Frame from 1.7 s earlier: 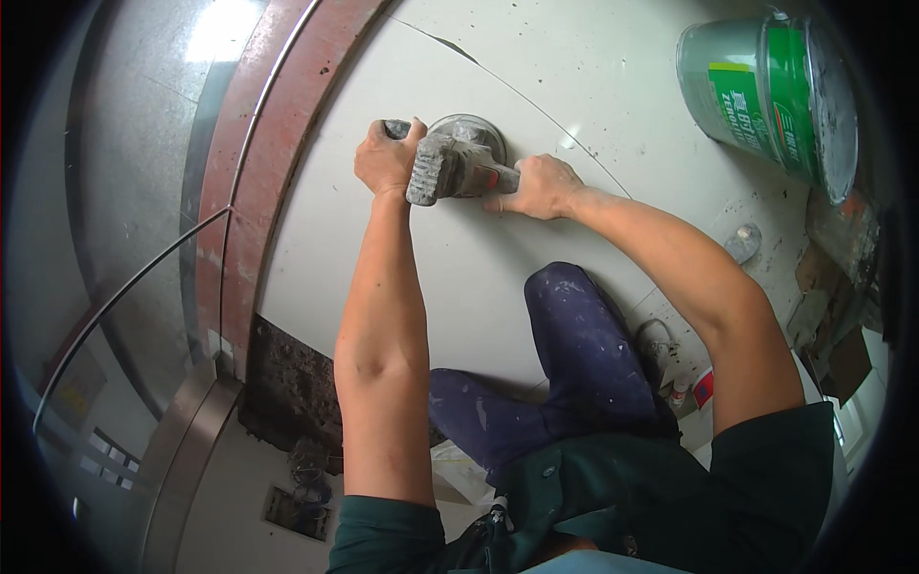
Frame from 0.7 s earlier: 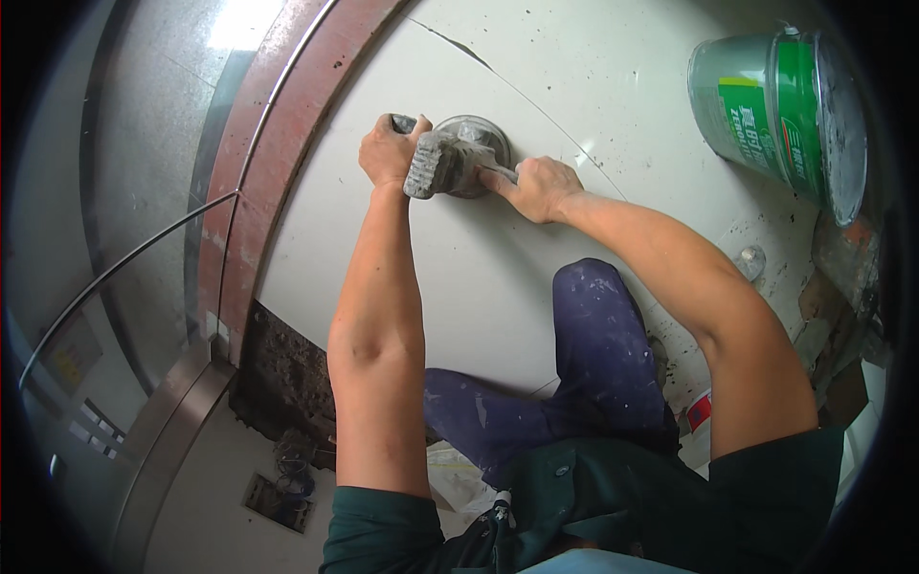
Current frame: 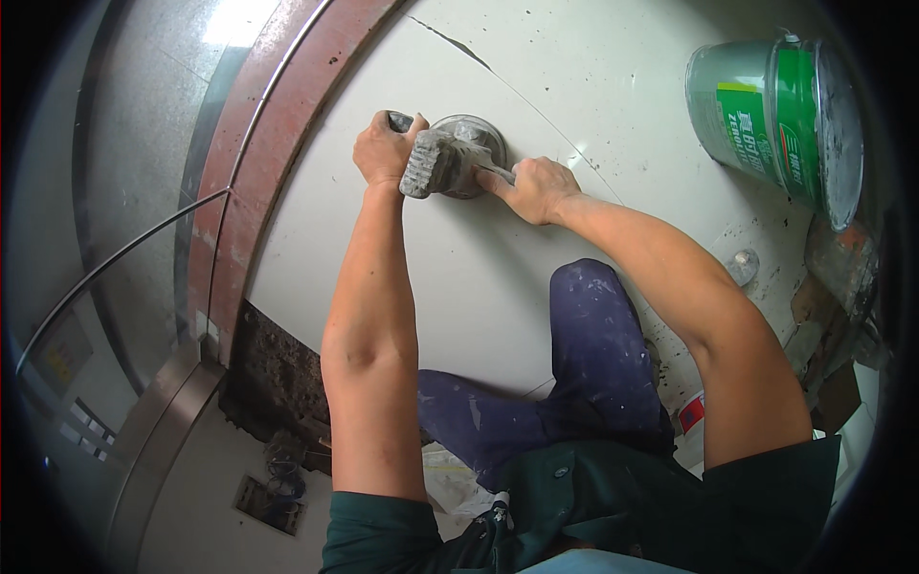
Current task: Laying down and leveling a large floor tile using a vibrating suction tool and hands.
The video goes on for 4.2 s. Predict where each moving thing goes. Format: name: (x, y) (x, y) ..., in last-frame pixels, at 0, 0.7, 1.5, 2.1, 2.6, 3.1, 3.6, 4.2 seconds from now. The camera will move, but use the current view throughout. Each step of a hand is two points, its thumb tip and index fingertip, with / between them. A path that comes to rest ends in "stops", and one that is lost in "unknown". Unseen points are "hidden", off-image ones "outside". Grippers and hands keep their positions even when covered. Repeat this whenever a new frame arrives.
gray vibrating suction tile tool: (454, 159) (450, 154) (442, 155) (423, 141) (503, 269) (491, 261) (483, 254) (518, 264)
left hand: (421, 119)/(397, 129) (419, 111)/(394, 123) (385, 126)/(370, 125) (377, 121)/(357, 111) (466, 232)/(453, 245) (441, 219)/(431, 236) (425, 212)/(419, 226) (480, 223)/(461, 232)
right hand: (478, 178)/(527, 194) (474, 175)/(527, 191) (524, 192)/(517, 181) (486, 188)/(500, 168) (561, 298)/(559, 286) (535, 313)/(549, 287) (541, 295)/(552, 281) (550, 294)/(573, 284)

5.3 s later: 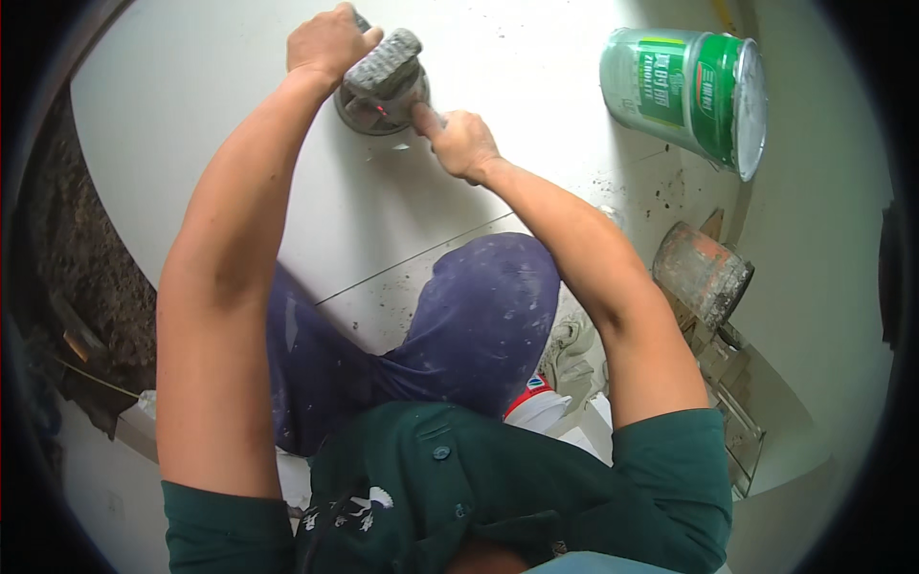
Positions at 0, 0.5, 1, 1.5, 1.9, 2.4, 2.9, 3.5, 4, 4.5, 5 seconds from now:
gray vibrating suction tile tool: (383, 86) (386, 91) (377, 89) (361, 86) (358, 84) (367, 95) (396, 87) (419, 49) (182, 205) (187, 193) (187, 195)
left hand: (378, 29)/(347, 26) (375, 32)/(345, 29) (365, 33)/(340, 24) (343, 32)/(320, 24) (330, 37)/(318, 30) (351, 41)/(325, 36) (382, 34)/(357, 27) (354, 26)/(348, 19) (152, 209)/(147, 214) (151, 213)/(150, 210) (149, 218)/(150, 213)
right hand: (413, 110)/(431, 138) (410, 117)/(439, 147) (403, 116)/(430, 146) (394, 113)/(414, 142) (389, 109)/(408, 136) (392, 125)/(421, 157) (411, 125)/(439, 146) (434, 108)/(444, 105) (233, 200)/(248, 182) (189, 190)/(233, 185) (191, 191)/(237, 183)

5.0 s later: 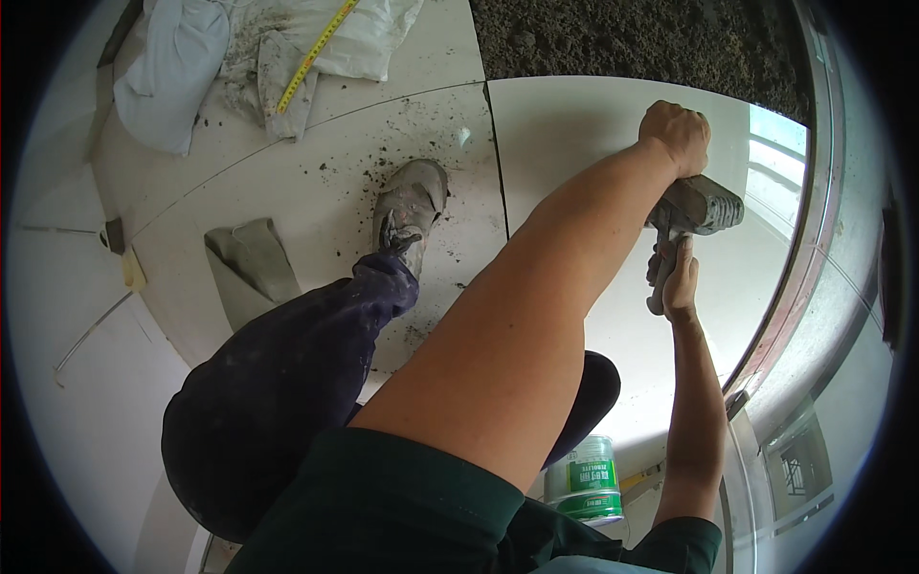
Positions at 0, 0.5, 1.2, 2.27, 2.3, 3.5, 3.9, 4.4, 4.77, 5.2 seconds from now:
gray vibrating suction tile tool: (685, 212) (676, 196) (677, 199) (676, 200) (676, 200) (681, 202) (680, 202) (664, 203) (659, 225) (660, 213)
left hand: (694, 147)/(689, 137) (695, 136)/(686, 123) (653, 201)/(703, 158) (694, 134)/(688, 122) (690, 131)/(685, 120) (689, 139)/(689, 130) (687, 138)/(687, 131) (691, 133)/(683, 122) (688, 137)/(679, 124) (688, 141)/(680, 128)
right hand: (690, 233)/(658, 252) (684, 227)/(653, 247) (651, 236)/(652, 240) (650, 239)/(646, 245) (651, 238)/(646, 246) (685, 227)/(653, 250) stops

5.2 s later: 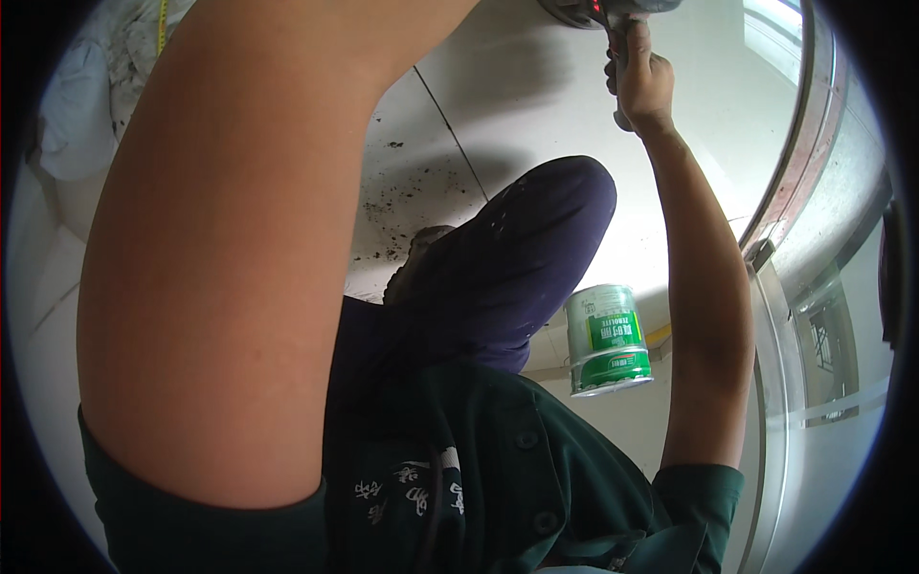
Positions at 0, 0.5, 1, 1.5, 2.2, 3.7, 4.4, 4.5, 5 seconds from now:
gray vibrating suction tile tool: (610, 11) (625, 3) (624, 5) (628, 11) (633, 25) hidden (617, 176) stops
left hand: outside outside outside outside outside outside (664, 142)/(664, 119) (658, 148)/(670, 128) (666, 146)/(678, 130)
right hand: (638, 23)/(608, 55) (643, 30)/(608, 63) (640, 32)/(609, 65) (641, 38)/(610, 69) (616, 56)/(612, 77) (603, 37)/(613, 59) (582, 223)/(579, 223) (577, 224)/(573, 226) (584, 213)/(576, 210)

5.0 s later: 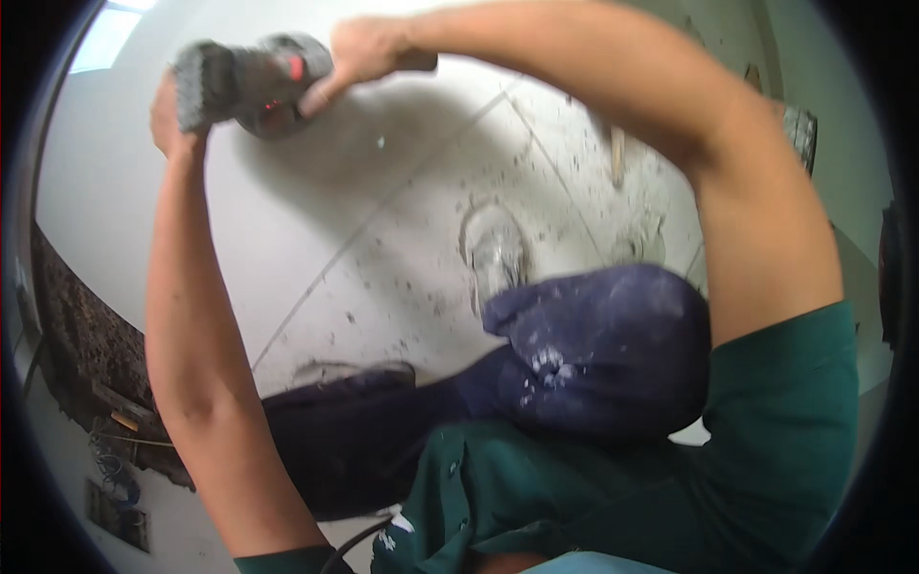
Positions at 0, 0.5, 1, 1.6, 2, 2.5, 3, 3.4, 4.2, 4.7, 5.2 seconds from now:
gray vibrating suction tile tool: (263, 83) (250, 96) (255, 93) (257, 91) (255, 88) (251, 84) (269, 123) (261, 105) (257, 91) (256, 92) (260, 3)
left hand: (186, 79)/(171, 78) (193, 85)/(178, 83) (193, 82)/(179, 77) (198, 79)/(188, 82) (197, 79)/(190, 81) (192, 77)/(178, 79) (192, 67)/(180, 87) (196, 75)/(182, 81) (197, 79)/(189, 81) (195, 74)/(187, 76) outside
right hand: (292, 125)/(337, 86) (267, 76)/(333, 64) (276, 96)/(337, 84) (272, 82)/(353, 81) (273, 84)/(353, 84) (269, 87)/(342, 70) (275, 75)/(357, 68) (271, 74)/(349, 65) (278, 95)/(356, 80) (315, 108)/(348, 86) (292, 40)/(326, 40)

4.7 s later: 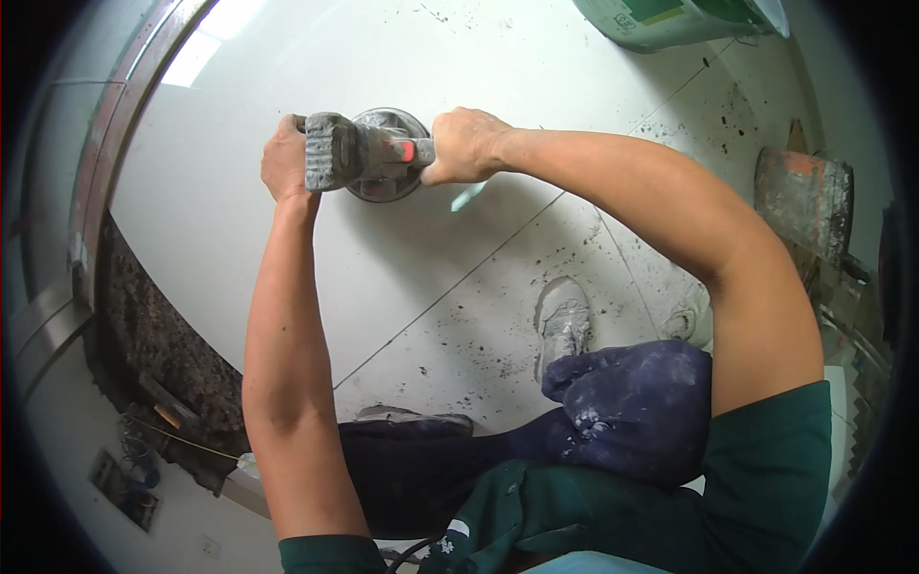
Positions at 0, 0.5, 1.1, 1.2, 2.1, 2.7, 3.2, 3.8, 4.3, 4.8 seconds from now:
gray vibrating suction tile tool: (375, 154) (379, 70) (376, 80) (379, 83) (390, 61) (387, 75) (380, 73) (398, 68) stops
left hand: (315, 122)/(305, 122) (338, 23)/(330, 26) (342, 44)/(335, 49) (346, 45)/(338, 51) (337, 31)/(330, 10) (374, 19)/(356, 30) (350, 31)/(341, 41) (354, 20)/(347, 31) stops
right hand: (430, 180)/(457, 162) (412, 115)/(439, 117) (397, 86)/(448, 130) (402, 89)/(452, 130) (425, 55)/(456, 103) (421, 70)/(454, 113) (399, 80)/(454, 124) (421, 68)/(456, 116) stops

